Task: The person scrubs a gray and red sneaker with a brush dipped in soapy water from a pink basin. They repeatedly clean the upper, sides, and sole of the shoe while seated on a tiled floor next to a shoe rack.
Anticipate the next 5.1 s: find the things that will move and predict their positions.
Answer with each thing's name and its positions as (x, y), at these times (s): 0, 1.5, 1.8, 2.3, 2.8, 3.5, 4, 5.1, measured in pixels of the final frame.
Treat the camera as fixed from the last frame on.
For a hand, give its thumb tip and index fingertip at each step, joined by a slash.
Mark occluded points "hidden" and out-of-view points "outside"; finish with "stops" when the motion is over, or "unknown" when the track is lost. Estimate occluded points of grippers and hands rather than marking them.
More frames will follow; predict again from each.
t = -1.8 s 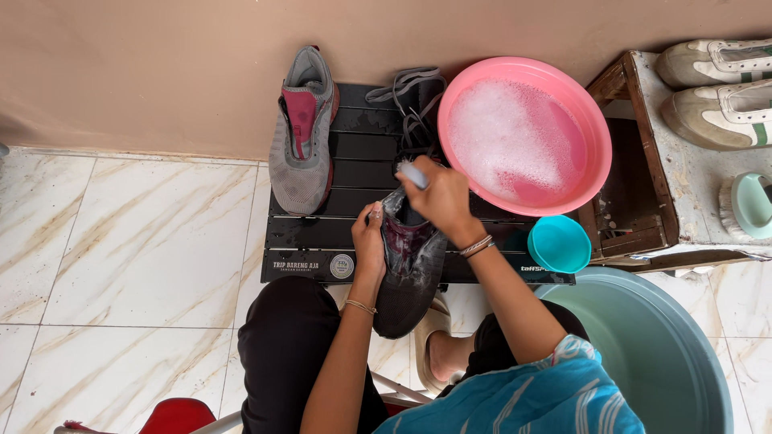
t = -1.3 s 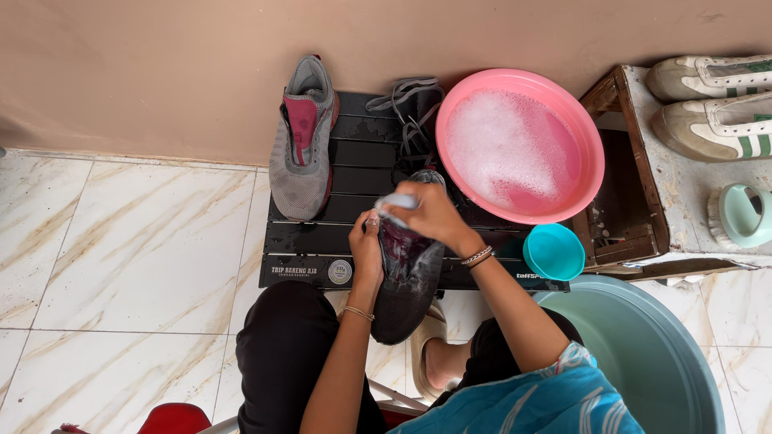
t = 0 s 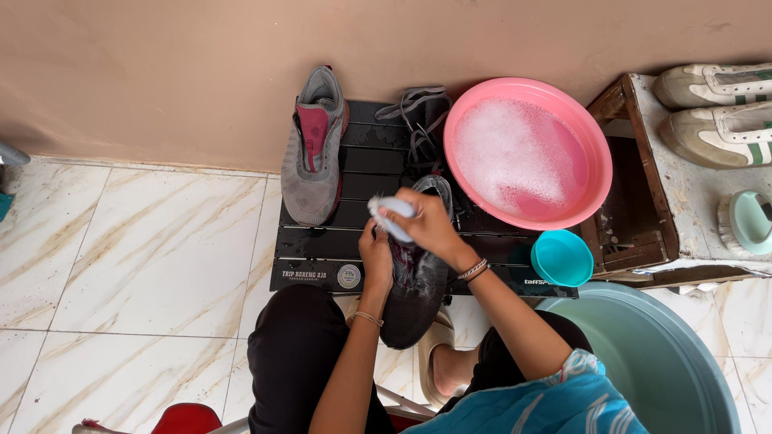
pale blue scrub brush: (392, 216) (418, 221) (418, 222) (410, 232) (421, 242) (502, 172) (404, 240) (402, 221)
left hand: (380, 224)/(382, 216) (391, 237)/(398, 226) (376, 232)/(385, 226) (379, 233)/(386, 225) (381, 232)/(386, 226) (380, 233)/(386, 229) (374, 232)/(381, 227) (373, 234)/(383, 229)
right hand: (380, 214)/(389, 213) (417, 194)/(424, 205) (419, 195)/(423, 206) (413, 207)/(415, 218) (407, 221)/(410, 227) (490, 170)/(506, 166) (388, 222)/(398, 222) (389, 214)/(401, 209)

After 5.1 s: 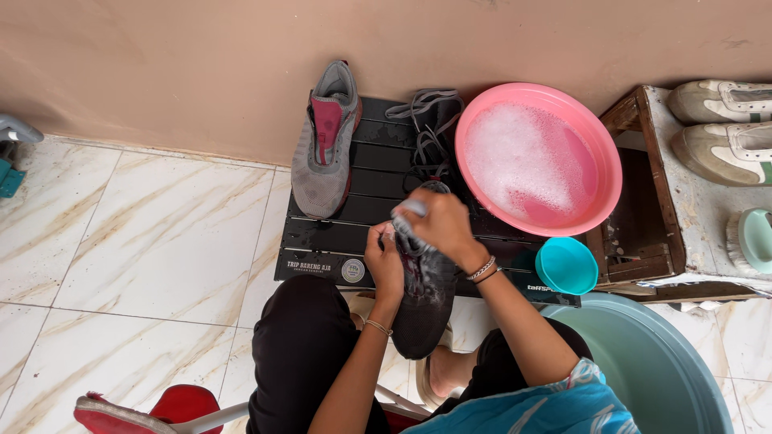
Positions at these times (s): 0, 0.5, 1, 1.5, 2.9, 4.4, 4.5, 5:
pale blue scrub brush: (409, 218) (412, 210) (403, 220) (423, 187) (499, 174) (406, 223) (421, 209) (403, 225)
right hand: (397, 211)/(409, 206) (400, 210)/(416, 207) (394, 199)/(399, 202) (418, 174)/(426, 180) (495, 167)/(500, 169) (404, 208)/(411, 231) (421, 192)/(420, 206) (398, 212)/(411, 233)

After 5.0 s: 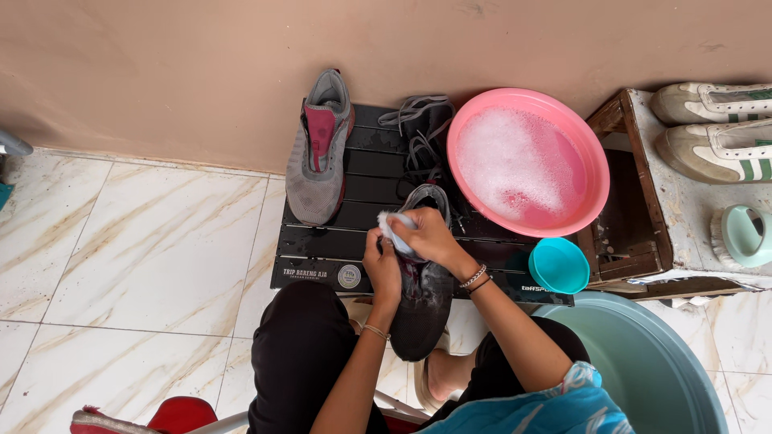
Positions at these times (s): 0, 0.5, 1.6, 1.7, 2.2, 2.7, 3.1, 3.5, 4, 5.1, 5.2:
wet gray and red sneaker: (423, 277) (423, 275) (423, 276) (426, 279) (426, 280) (425, 276) (425, 280) (425, 277) (425, 253) (442, 262) (443, 262)
pale blue scrub brush: (397, 230) (411, 202) (429, 189) (410, 205) (400, 228) (420, 202) (400, 232) (413, 216) (461, 191) (528, 177) (525, 185)
left hand: (380, 238)/(388, 232) (381, 236)/(390, 231) (382, 240)/(390, 232) (380, 237)/(389, 232) (381, 239)/(387, 234) (383, 237)/(393, 232) (384, 241)/(389, 237) (389, 234)/(392, 228) (393, 254)/(389, 251) (409, 227)/(408, 216) (409, 229)/(410, 219)
right hand: (392, 218)/(406, 238) (404, 206)/(412, 220) (433, 171)/(426, 189) (411, 187)/(407, 208) (398, 206)/(399, 224) (425, 182)/(421, 193) (400, 207)/(400, 225) (411, 197)/(407, 212) (452, 184)/(456, 200) (525, 164)/(526, 169) (514, 187)/(523, 180)

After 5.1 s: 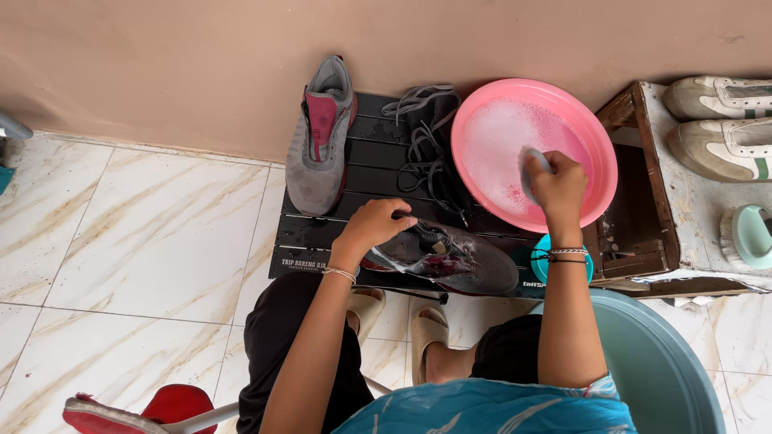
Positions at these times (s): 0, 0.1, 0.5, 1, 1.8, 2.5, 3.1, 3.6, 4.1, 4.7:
pale blue scrub brush: (534, 171) (531, 180) (520, 164) (408, 231) (399, 217) (412, 229) (401, 230) (415, 218) (398, 241) (395, 242)
left hand: (410, 219)/(410, 208) (410, 221)/(411, 211) (401, 211)/(400, 212) (397, 214)/(400, 217) (368, 234)/(369, 239) (368, 230)/(371, 232) (373, 242)/(372, 241) (367, 240)/(373, 242) (363, 242)/(373, 241) (363, 238)/(372, 235)
right hand: (532, 157)/(533, 162) (520, 181)/(529, 174) (518, 160)/(520, 159) (408, 205)/(413, 217) (393, 211)/(407, 229) (403, 213)/(420, 230) (392, 261)/(396, 265) (403, 252)/(411, 256) (391, 266)/(393, 268) (388, 268)/(394, 275)

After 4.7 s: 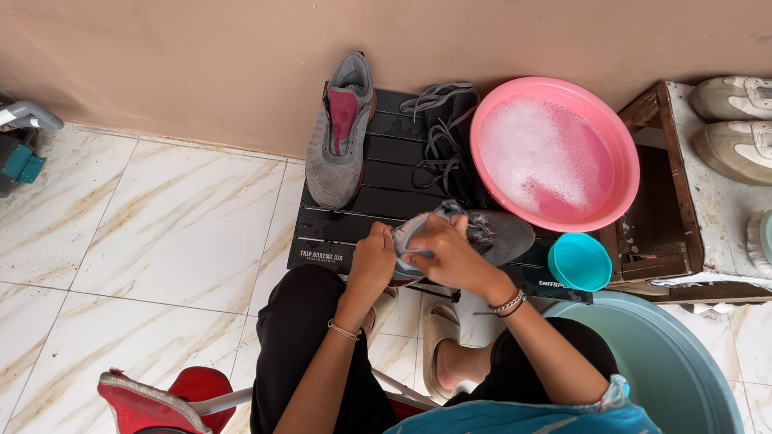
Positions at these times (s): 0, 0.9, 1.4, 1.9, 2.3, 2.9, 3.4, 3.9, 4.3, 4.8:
pale blue scrub brush: (415, 234) (438, 213) (441, 212) (416, 236) (435, 215) (436, 214) (414, 239) (438, 216) (429, 217) (552, 186)
right hand: (407, 259)/(413, 266) (420, 239)/(425, 244) (426, 233)/(432, 238) (403, 262)/(407, 260) (423, 233)/(432, 240) (423, 226)/(430, 234) (403, 258)/(404, 256) (428, 235)/(435, 235) (417, 236)/(421, 240) (536, 183)/(542, 183)

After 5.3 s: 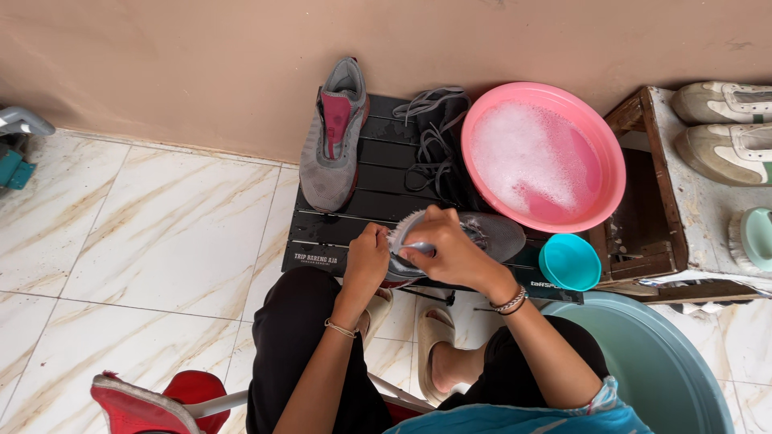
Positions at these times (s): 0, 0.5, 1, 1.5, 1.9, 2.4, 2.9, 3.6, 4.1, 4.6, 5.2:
pale blue scrub brush: (410, 235) (416, 222) (419, 222) (422, 221) (412, 234) (422, 221) (420, 218) (410, 228) (426, 219) (418, 222) (554, 200)
right hand: (403, 254)/(406, 258) (403, 242)/(412, 245) (408, 236)/(416, 245) (410, 241)/(419, 243) (395, 253)/(405, 259) (411, 239)/(414, 241) (405, 238)/(411, 244) (392, 246)/(401, 252) (416, 234)/(425, 237) (406, 240)/(416, 244) (528, 192)/(534, 194)

